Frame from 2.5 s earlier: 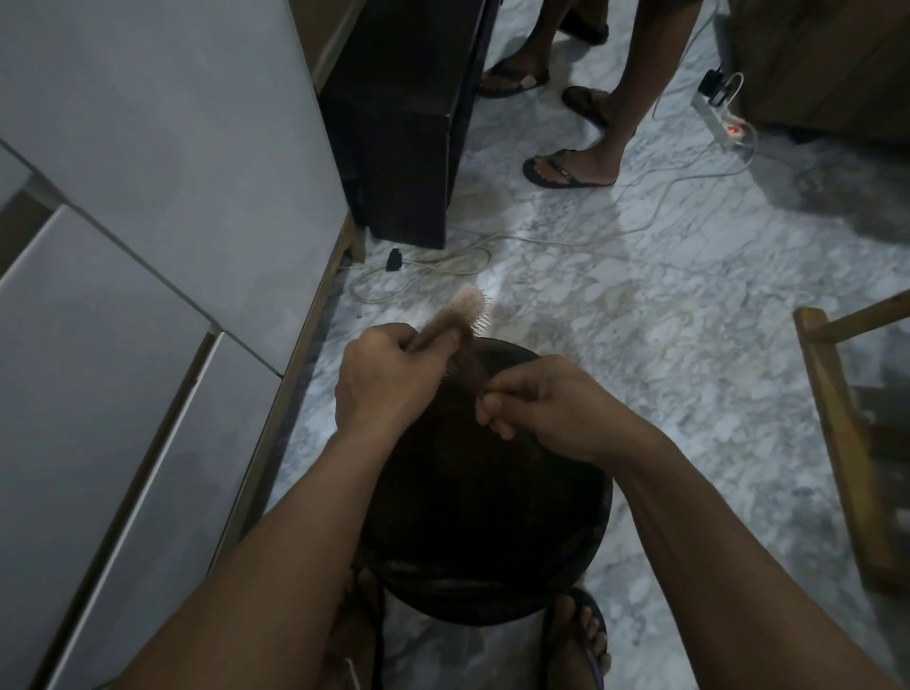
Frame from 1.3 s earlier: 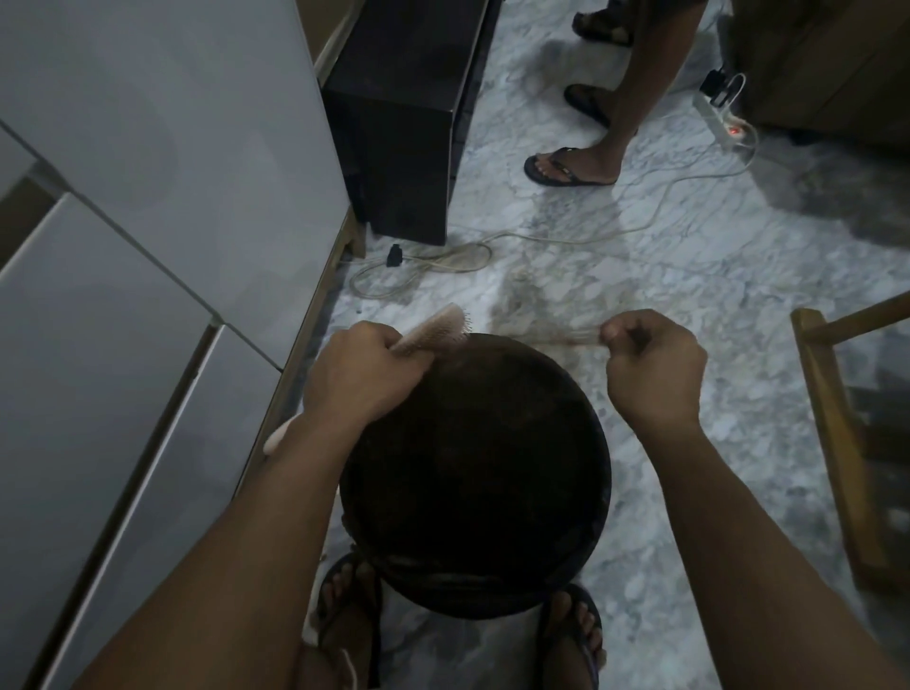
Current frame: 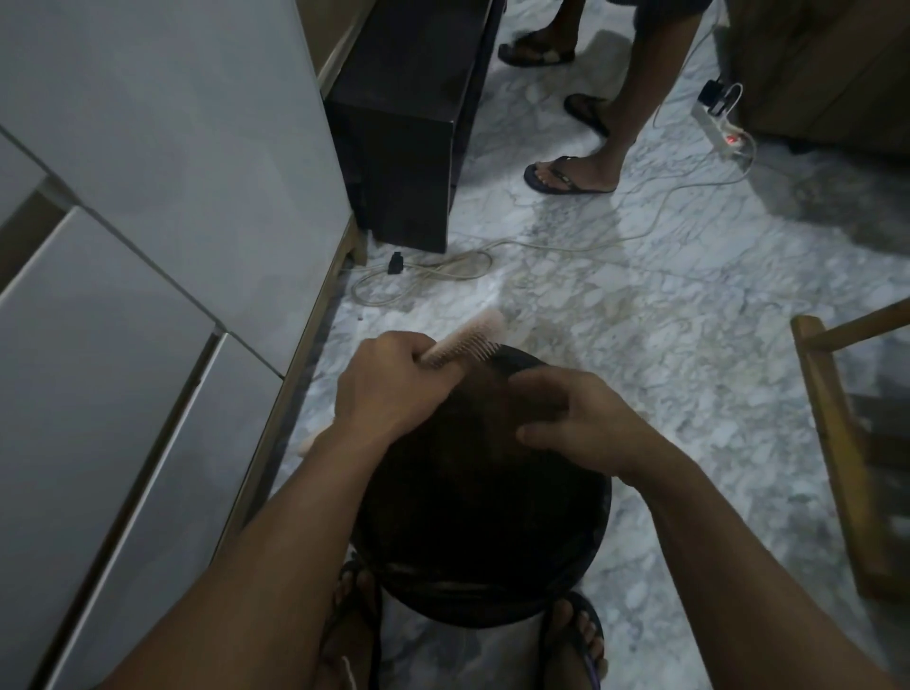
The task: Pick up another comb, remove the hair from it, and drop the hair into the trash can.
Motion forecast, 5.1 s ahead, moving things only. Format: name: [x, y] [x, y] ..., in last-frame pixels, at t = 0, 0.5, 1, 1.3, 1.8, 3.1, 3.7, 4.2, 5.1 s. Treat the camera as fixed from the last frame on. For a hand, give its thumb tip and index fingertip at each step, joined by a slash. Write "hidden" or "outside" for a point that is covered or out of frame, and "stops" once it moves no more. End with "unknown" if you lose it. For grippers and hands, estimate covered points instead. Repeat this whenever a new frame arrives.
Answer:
pink hairbrush: [432, 356] [455, 378] [448, 368] [467, 363] [453, 352] [476, 383] [450, 360] [440, 353] [448, 366]
left hand: [466, 350]/[446, 375] [480, 395]/[474, 388] [476, 382]/[467, 374] [463, 377]/[491, 373] [448, 362]/[465, 351] [467, 393]/[500, 382] [453, 365]/[469, 359] [439, 355]/[451, 344] [450, 371]/[456, 348]
right hand: [520, 430]/[507, 390] [547, 368]/[533, 365] [532, 379]/[542, 354] [488, 372]/[529, 328] [520, 463]/[503, 459] [517, 375]/[524, 351] [513, 399]/[504, 414] [496, 381]/[496, 403] [525, 353]/[522, 379]

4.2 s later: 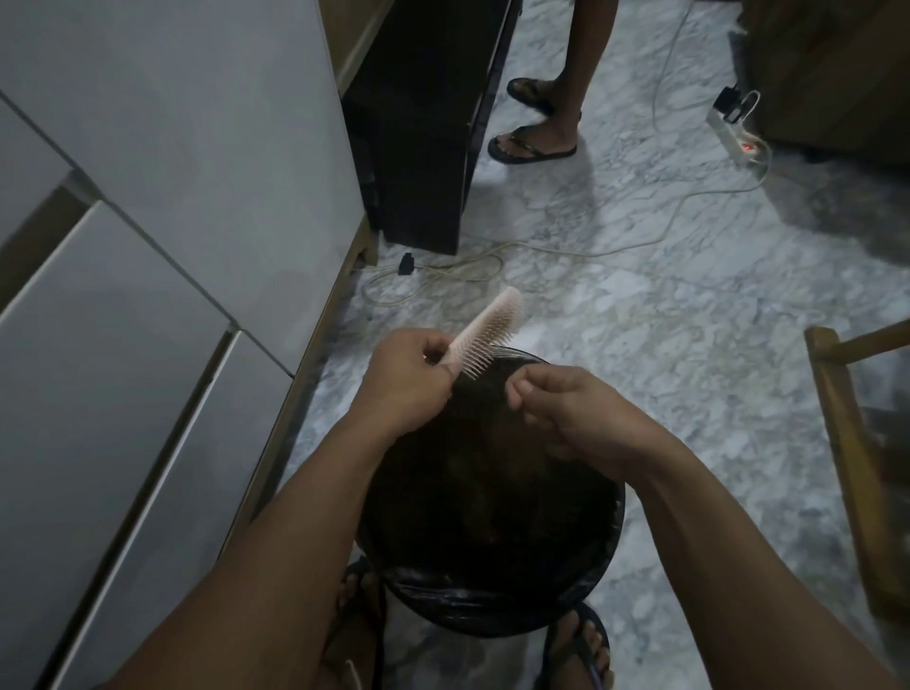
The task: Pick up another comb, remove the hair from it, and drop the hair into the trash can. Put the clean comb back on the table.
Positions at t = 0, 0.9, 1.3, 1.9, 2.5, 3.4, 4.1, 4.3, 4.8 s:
pink hairbrush: [456, 357] [464, 371] [464, 365] [469, 366] [463, 375] [456, 383] hidden hidden hidden
left hand: [455, 360]/[467, 348] [466, 376]/[472, 353] [464, 375]/[473, 352] [473, 372]/[486, 355] [465, 372]/[472, 370] [457, 430]/[453, 378] unknown
right hand: [514, 387]/[514, 410] [543, 359]/[540, 386] [530, 459]/[536, 466] [519, 400]/[517, 401] [537, 378]/[534, 388] [526, 283]/[521, 273] unknown

